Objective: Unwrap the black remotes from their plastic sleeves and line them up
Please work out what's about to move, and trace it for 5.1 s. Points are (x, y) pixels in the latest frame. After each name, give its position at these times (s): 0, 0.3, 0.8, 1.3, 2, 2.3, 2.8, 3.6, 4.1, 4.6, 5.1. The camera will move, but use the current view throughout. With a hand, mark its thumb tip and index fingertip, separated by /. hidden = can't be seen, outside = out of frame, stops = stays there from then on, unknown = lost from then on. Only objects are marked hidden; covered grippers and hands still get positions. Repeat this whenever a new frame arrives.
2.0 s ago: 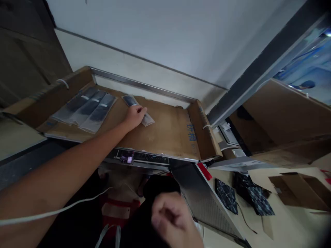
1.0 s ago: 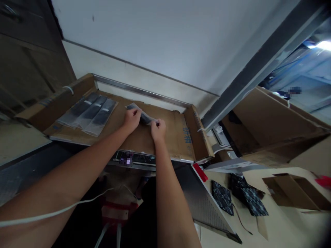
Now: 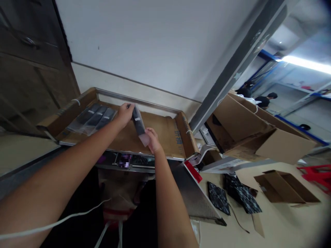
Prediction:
black remote: (138, 121) (147, 121) (149, 123) (149, 123) (154, 126) (164, 126) (160, 125) (155, 125) stops
translucent plastic sleeve: (140, 125) (147, 124) (149, 121) (149, 117) (144, 77) (140, 123) (132, 142) stops
left hand: (136, 103)/(135, 107) (150, 102)/(146, 111) (153, 99)/(150, 108) (158, 102)/(149, 105) (141, 27)/(135, 42) (132, 99)/(127, 105) (131, 120)/(129, 123) stops
right hand: (145, 131)/(146, 130) (140, 133)/(142, 133) (141, 134)/(144, 132) (144, 133)/(146, 132) (147, 133)/(149, 132) (154, 130)/(157, 130) (153, 129)/(155, 130) (149, 129)/(152, 130) stops

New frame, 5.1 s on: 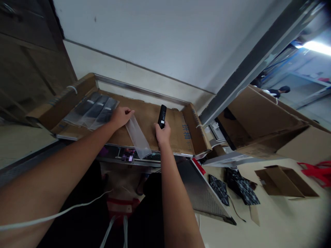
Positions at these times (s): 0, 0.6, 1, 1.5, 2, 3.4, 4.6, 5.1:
black remote: (162, 118) (162, 118) (162, 117) (162, 117) (162, 118) (163, 118) (167, 121) (169, 118)
right hand: (155, 123)/(158, 124) (155, 123)/(159, 124) (155, 123)/(158, 123) (155, 123)/(158, 122) (155, 123)/(158, 122) (156, 123)/(159, 122) (162, 122)/(165, 123) (161, 122)/(165, 118)

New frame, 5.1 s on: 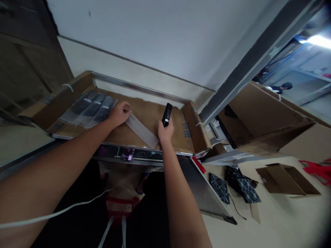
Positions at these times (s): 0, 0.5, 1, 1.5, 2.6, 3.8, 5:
black remote: (167, 116) (182, 120) (182, 121) (183, 124) stops
translucent plastic sleeve: (141, 130) (141, 130) (141, 130) (141, 129) (141, 122) (173, 120) (173, 121)
left hand: (130, 112)/(130, 107) (130, 111)/(129, 107) (129, 111)/(129, 108) (129, 111)/(129, 107) (125, 106)/(124, 104) stops
right hand: (159, 121)/(164, 116) (181, 123)/(180, 119) (181, 124)/(176, 122) (168, 123)/(165, 122) (157, 123)/(158, 132) (175, 128)/(178, 125) (166, 135)/(166, 134)

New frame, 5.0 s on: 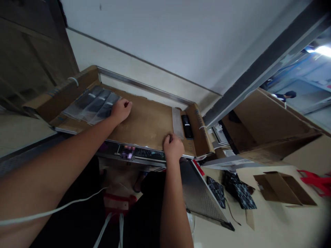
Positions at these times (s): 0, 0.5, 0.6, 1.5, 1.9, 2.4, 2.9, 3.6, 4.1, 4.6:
translucent plastic sleeve: (177, 123) (177, 123) (177, 123) (177, 123) (176, 122) (138, 115) (139, 115) (135, 116) stops
left hand: (131, 103)/(130, 108) (132, 104)/(130, 108) (132, 104)/(130, 108) (136, 104)/(128, 105) (135, 107)/(126, 110) (135, 105)/(126, 109) (134, 106)/(130, 108) (135, 110)/(136, 103) (134, 112)/(136, 105) unknown
right hand: (169, 136)/(169, 135) (175, 135)/(176, 144) (175, 135)/(176, 144) (183, 133)/(186, 135) (176, 117)/(178, 121) (142, 106)/(147, 106) (165, 109)/(168, 120) (144, 118)/(149, 121) (162, 111)/(159, 111) (163, 116)/(159, 116)

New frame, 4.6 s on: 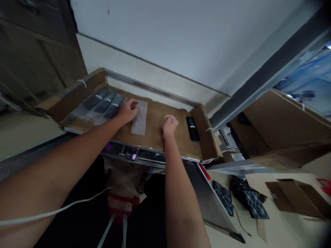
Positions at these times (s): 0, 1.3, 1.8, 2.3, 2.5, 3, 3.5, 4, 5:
right hand: (168, 118)/(163, 117) (169, 118)/(165, 123) (168, 117)/(167, 124) (166, 112)/(170, 115) (169, 111)/(174, 122) (170, 112)/(172, 124) (168, 112)/(170, 122) (167, 111)/(172, 123) (168, 114)/(170, 123)

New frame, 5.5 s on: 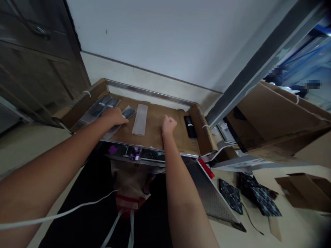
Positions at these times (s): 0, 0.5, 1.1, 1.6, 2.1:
black remote in plastic sleeve: (121, 120) (112, 149) (139, 187) (143, 187) (141, 178)
left hand: (127, 121)/(118, 113) (114, 158)/(113, 146) (133, 202)/(141, 185) (134, 212)/(141, 192) (138, 204)/(144, 181)
right hand: (166, 116)/(168, 123) (157, 116)/(153, 130) (156, 179)/(154, 200) (154, 178)/(153, 201) (154, 163)/(152, 184)

